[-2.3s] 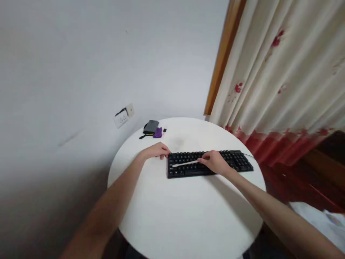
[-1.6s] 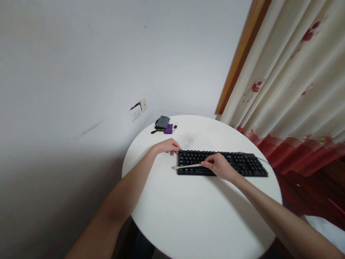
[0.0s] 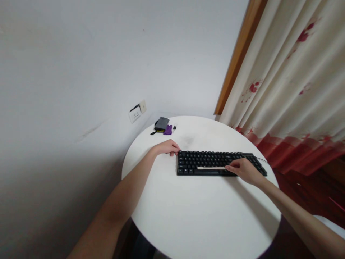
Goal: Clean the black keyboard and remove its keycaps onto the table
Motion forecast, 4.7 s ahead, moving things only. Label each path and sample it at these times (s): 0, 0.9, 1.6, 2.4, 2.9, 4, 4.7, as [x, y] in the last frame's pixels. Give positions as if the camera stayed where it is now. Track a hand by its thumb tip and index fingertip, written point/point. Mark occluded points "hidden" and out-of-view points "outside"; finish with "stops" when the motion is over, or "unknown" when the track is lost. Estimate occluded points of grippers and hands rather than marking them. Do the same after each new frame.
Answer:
cream-colored toothbrush: [216, 168] [211, 168] [224, 167] [220, 168] [236, 167] [235, 168] [242, 167]
right hand: [226, 166]/[230, 173] [220, 166]/[224, 173] [234, 165]/[238, 172] [230, 166]/[235, 172] [246, 165]/[250, 170] [244, 165]/[248, 169] [251, 165]/[254, 168]

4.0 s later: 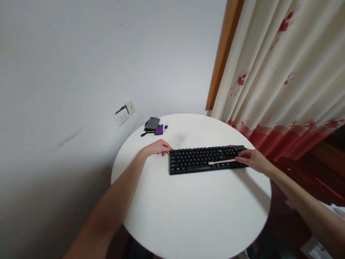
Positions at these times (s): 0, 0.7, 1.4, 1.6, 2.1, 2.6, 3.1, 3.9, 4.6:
cream-colored toothbrush: [226, 161] [233, 160] [240, 159] [246, 159] [245, 157] [245, 154] [250, 156] [267, 155] [272, 156]
right hand: [235, 158]/[239, 162] [241, 157]/[245, 160] [249, 157]/[252, 160] [255, 156]/[257, 159] [254, 156]/[257, 158] [255, 146]/[252, 150] [258, 149]/[256, 154] [273, 148]/[276, 155] [279, 149]/[283, 157]

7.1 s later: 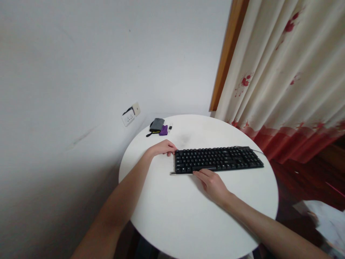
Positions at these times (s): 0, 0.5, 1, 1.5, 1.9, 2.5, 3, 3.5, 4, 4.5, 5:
cream-colored toothbrush: [187, 173] [195, 172] [221, 171] [260, 164] [234, 173] [254, 169] [282, 169] [279, 169] [276, 171] [275, 172] [256, 178]
right hand: [202, 177]/[192, 174] [208, 176]/[201, 174] [234, 174]/[228, 171] [273, 171]/[266, 168] [250, 178]/[241, 176] [267, 174]/[261, 172] [296, 174]/[290, 172] [289, 176]/[283, 173] [287, 176]/[279, 174] [284, 178]/[276, 175] [270, 190]/[262, 184]

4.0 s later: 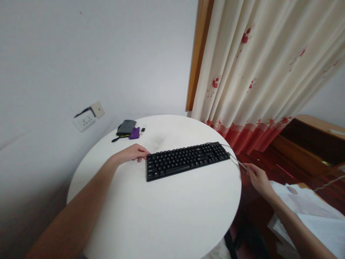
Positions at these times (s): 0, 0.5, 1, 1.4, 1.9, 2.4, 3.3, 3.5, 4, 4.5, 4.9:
cream-colored toothbrush: [240, 163] [239, 165] [224, 173] [169, 183] [164, 180] [167, 182] [170, 178] [186, 173] [182, 179] [176, 176] [187, 173]
right hand: [247, 167]/[242, 166] [245, 169]/[240, 167] [234, 182]/[229, 177] [188, 188]/[176, 183] [178, 182]/[172, 182] [180, 184]/[176, 187] [183, 180]/[179, 181] [198, 175]/[193, 174] [197, 181]/[189, 181] [190, 177]/[184, 179] [199, 174]/[194, 175]

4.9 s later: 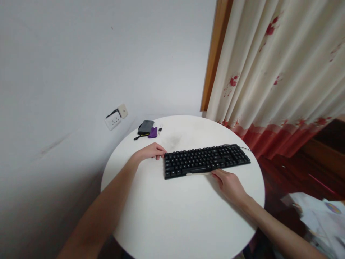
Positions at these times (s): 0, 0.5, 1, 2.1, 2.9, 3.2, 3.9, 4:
cream-colored toothbrush: [203, 173] [248, 167] [279, 167] [164, 178] [167, 187] [179, 189] [213, 171] [220, 172]
right hand: [216, 175]/[211, 176] [260, 170]/[256, 170] [290, 175]/[288, 174] [173, 203]/[167, 183] [175, 210]/[170, 190] [193, 201]/[187, 195] [227, 177]/[222, 174] [233, 177]/[228, 175]

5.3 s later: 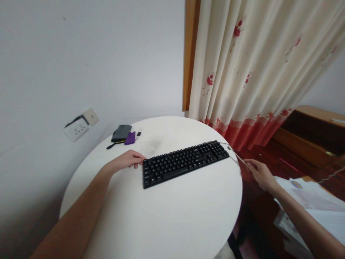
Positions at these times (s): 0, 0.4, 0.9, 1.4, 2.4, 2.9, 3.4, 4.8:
cream-colored toothbrush: [240, 159] [236, 159] [230, 152] [237, 168] [207, 185] [218, 134] [202, 129] [203, 129]
right hand: [247, 163]/[243, 163] [241, 161]/[237, 163] [231, 153]/[232, 159] [241, 174]/[240, 180] [209, 197]/[207, 195] [220, 138]/[220, 140] [205, 130]/[205, 130] [192, 135]/[191, 138]

